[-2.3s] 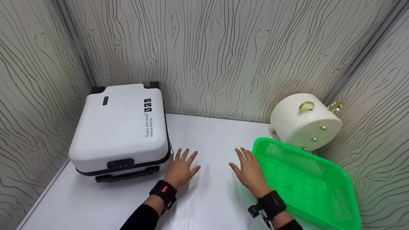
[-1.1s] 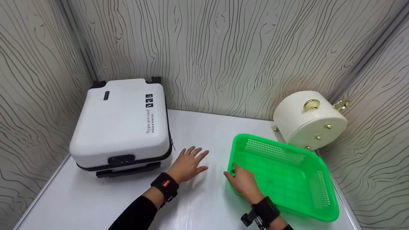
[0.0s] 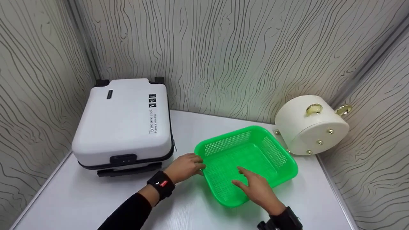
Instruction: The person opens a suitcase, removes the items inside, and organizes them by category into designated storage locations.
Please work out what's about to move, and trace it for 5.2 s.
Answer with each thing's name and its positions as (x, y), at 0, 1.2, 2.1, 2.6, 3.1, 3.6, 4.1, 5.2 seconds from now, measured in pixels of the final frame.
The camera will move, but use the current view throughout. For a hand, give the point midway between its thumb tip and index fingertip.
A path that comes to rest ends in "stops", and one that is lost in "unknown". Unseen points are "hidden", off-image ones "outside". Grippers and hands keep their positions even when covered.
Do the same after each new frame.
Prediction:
green plastic basket: (245, 165) (239, 156) (235, 146) (236, 147) (235, 140) (240, 135) (244, 134) (243, 134)
left hand: (209, 178) (206, 160) (205, 161) (205, 160) (209, 161) (217, 159) (221, 158) (127, 140)
right hand: (240, 180) (282, 164) (270, 162) (259, 182) (263, 171) (269, 165) (274, 165) (236, 157)

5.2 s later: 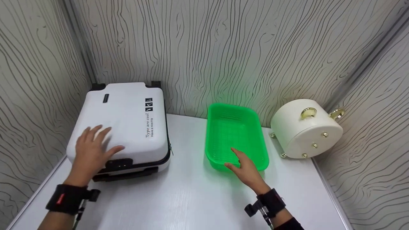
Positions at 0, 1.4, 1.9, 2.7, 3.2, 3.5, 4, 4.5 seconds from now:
white hard-shell suitcase: (120, 129) (129, 130) (148, 132) (179, 132) stops
left hand: (123, 144) (98, 157) (118, 155) (149, 151) (160, 145) (191, 151) (192, 152) (194, 154)
right hand: (233, 161) (174, 144) (191, 148) (218, 156) (226, 162) (226, 168) (222, 168) (223, 184)

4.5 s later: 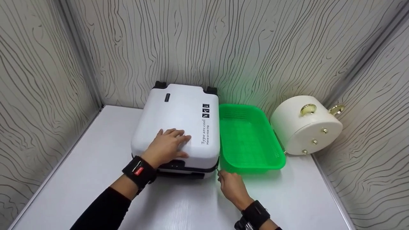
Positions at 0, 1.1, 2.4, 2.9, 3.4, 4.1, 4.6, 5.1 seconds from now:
left hand: (194, 152) (194, 152) (173, 183) (165, 181) (147, 178) (146, 174) (133, 167) (134, 154)
right hand: (224, 182) (174, 182) (216, 149) (214, 152) stops

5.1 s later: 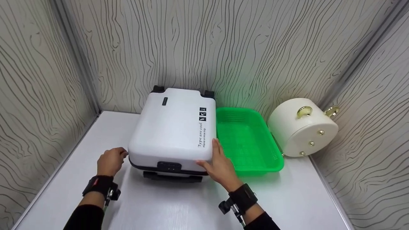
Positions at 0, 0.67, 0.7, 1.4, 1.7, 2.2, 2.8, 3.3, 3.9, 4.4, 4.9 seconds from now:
white hard-shell suitcase: (174, 133) (175, 133) (175, 133) (175, 133) (178, 135) (178, 138) (174, 140) (174, 141) (162, 139) (167, 135) (171, 132)
left hand: (132, 159) (144, 137) (147, 137) (168, 152) (172, 157) (179, 163) (154, 171) (149, 169) (160, 175) (193, 165) (196, 157)
right hand: (211, 155) (211, 155) (211, 155) (213, 155) (217, 157) (221, 155) (220, 150) (221, 150) (218, 140) (222, 134) (211, 151)

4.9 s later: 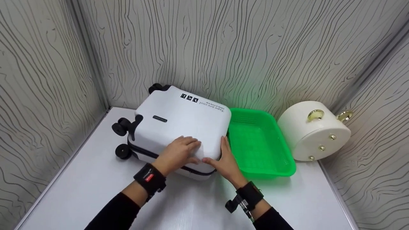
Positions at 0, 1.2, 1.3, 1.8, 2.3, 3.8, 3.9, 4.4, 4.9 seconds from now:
white hard-shell suitcase: (179, 131) (173, 133) (173, 135) stops
left hand: (203, 157) (139, 150) (139, 151) (191, 182) (206, 183) (124, 181) (119, 176) (112, 169) (108, 141)

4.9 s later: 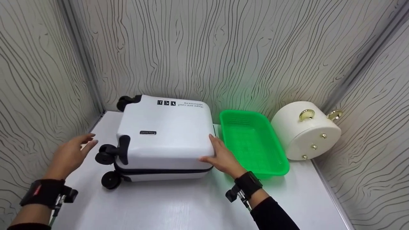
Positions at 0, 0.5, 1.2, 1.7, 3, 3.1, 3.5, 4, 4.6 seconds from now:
white hard-shell suitcase: (165, 138) (165, 138) (164, 140) (161, 140) (164, 141) (164, 140) (169, 138) (177, 138) (178, 137)
left hand: (103, 144) (127, 158) (138, 173) (155, 178) (157, 167) (159, 167) (176, 166) (197, 161) (200, 180)
right hand: (210, 152) (211, 151) (218, 143) (220, 136) (217, 136) (216, 137) (213, 151) (209, 171) (209, 169)

